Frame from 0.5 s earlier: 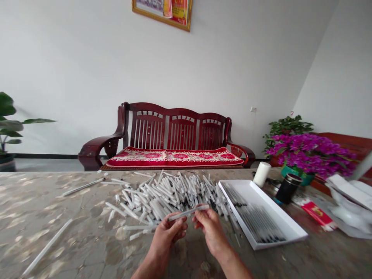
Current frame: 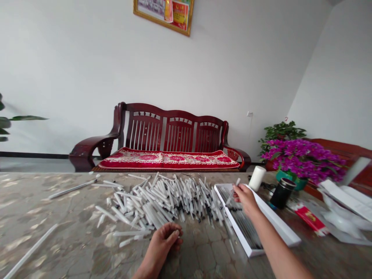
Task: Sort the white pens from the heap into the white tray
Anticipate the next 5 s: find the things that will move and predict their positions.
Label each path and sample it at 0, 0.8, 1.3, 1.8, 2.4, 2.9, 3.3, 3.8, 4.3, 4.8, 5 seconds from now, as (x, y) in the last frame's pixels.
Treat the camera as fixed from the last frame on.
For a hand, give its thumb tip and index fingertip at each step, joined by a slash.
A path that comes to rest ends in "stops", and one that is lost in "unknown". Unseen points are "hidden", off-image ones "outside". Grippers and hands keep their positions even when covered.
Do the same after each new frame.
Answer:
white pen: hidden hidden hidden (188, 209) (158, 217) (156, 216) (154, 216) (150, 215) stops
thin pen refill: hidden hidden hidden hidden hidden hidden hidden (197, 212) (183, 224) stops
left hand: (183, 231)/(180, 231) (168, 215)/(167, 216) (166, 216)/(165, 217) (174, 223)/(175, 222) (165, 212)/(165, 220) (164, 213)/(160, 215) (161, 212)/(157, 213) (154, 211)/(152, 215) stops
right hand: (232, 186)/(232, 190) (221, 189)/(218, 190) (191, 207)/(191, 201) (192, 221)/(189, 216) (193, 218)/(191, 217) (198, 214)/(197, 218) (196, 213)/(196, 217) (202, 215)/(202, 222) (192, 226)/(195, 232) stops

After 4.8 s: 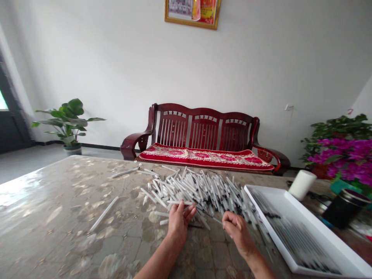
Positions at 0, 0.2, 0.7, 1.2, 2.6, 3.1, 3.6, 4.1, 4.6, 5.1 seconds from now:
white pen: (181, 202) (181, 202) (186, 202) (200, 210) (197, 207) (198, 208) (199, 211) stops
left hand: (185, 199)/(183, 204) (186, 198)/(184, 203) (191, 197)/(187, 204) (205, 207)/(201, 213) (201, 204)/(197, 207) (204, 206)/(199, 209) (205, 208)/(201, 211) (206, 209)/(202, 212) (207, 209)/(202, 213) (207, 210)/(203, 215)
right hand: (223, 222)/(226, 229) (224, 222)/(226, 229) (228, 219)/(231, 227) (215, 214)/(218, 222) (211, 212)/(211, 213) (212, 211)/(211, 212) (215, 208)/(212, 220) (212, 212)/(212, 220) (214, 210)/(214, 225) (212, 210)/(213, 223)

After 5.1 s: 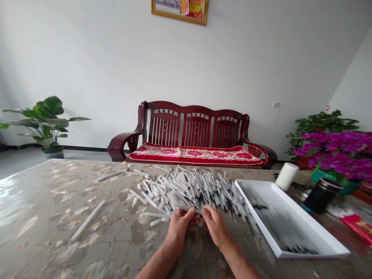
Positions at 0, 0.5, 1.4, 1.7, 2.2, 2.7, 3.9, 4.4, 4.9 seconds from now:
white pen: (191, 210) (194, 216) (194, 210) (191, 205) (192, 205) (194, 207) (216, 199) hidden hidden
left hand: (197, 208)/(195, 212) (203, 211)/(205, 223) (195, 204)/(192, 209) (192, 201)/(189, 206) (189, 200)/(186, 203) (192, 202)/(188, 205) (206, 220)/(201, 216) (203, 217)/(199, 217) (202, 219)/(200, 221)
right hand: (203, 207)/(204, 219) (209, 203)/(212, 219) (235, 204)/(234, 202) (229, 203)/(226, 199) (214, 209)/(209, 206) (210, 211)/(205, 208) (219, 197)/(216, 197) unknown

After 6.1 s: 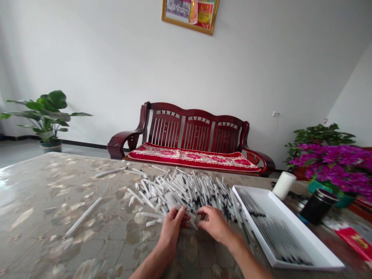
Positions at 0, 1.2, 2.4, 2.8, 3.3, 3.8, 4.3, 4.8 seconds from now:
white pen: (189, 213) (172, 205) (179, 209) (179, 208) (179, 208) (181, 208) (183, 210) (183, 210)
small black pen tip: hidden hidden (205, 205) (203, 206) (200, 208) (198, 209) stops
left hand: (187, 206)/(186, 212) (176, 199)/(173, 207) (185, 202)/(182, 210) (183, 202)/(180, 209) (184, 201)/(180, 209) (185, 203)/(182, 208) (188, 204)/(183, 208) (189, 206)/(184, 209)
right hand: (200, 222)/(196, 217) (216, 207)/(216, 215) (205, 209)/(203, 210) (206, 209)/(200, 207) (206, 211)/(202, 213) (201, 213)/(197, 209) (198, 213)/(199, 210) (197, 212)/(199, 209)

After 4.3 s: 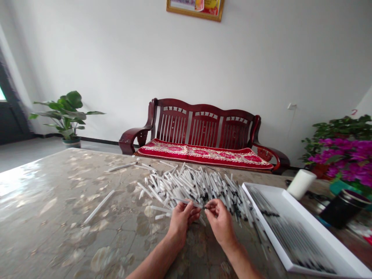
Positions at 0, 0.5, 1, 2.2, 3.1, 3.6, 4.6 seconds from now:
white pen: (191, 205) (191, 205) (193, 205) (194, 208) (194, 206) (205, 235) (195, 203)
left hand: (196, 200)/(191, 204) (197, 201)/(192, 204) (199, 204)/(195, 208) (200, 204)/(195, 209) (205, 208)/(201, 210) (209, 219)/(208, 229) (195, 199)/(191, 203)
right hand: (206, 209)/(207, 206) (206, 208)/(207, 205) (208, 209)/(204, 204) (206, 206)/(207, 220) (210, 203)/(210, 219) (215, 204)/(214, 216) (228, 205)/(223, 199)

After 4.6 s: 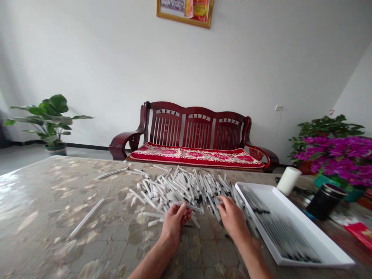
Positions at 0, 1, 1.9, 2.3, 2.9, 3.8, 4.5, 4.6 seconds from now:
white pen: (188, 206) (192, 209) (197, 210) (233, 198) (289, 234) hidden hidden hidden
left hand: (188, 202)/(185, 207) (189, 205)/(186, 206) (198, 212)/(194, 210) (202, 220)/(199, 218) (202, 219)/(199, 219) (194, 210)/(191, 213) (187, 208)/(186, 208) (185, 206)/(184, 206)
right hand: (221, 205)/(217, 200) (207, 212)/(199, 206) (208, 218)/(204, 220) (238, 206)/(234, 203) (297, 225)/(284, 221) (267, 221)/(262, 222) unknown

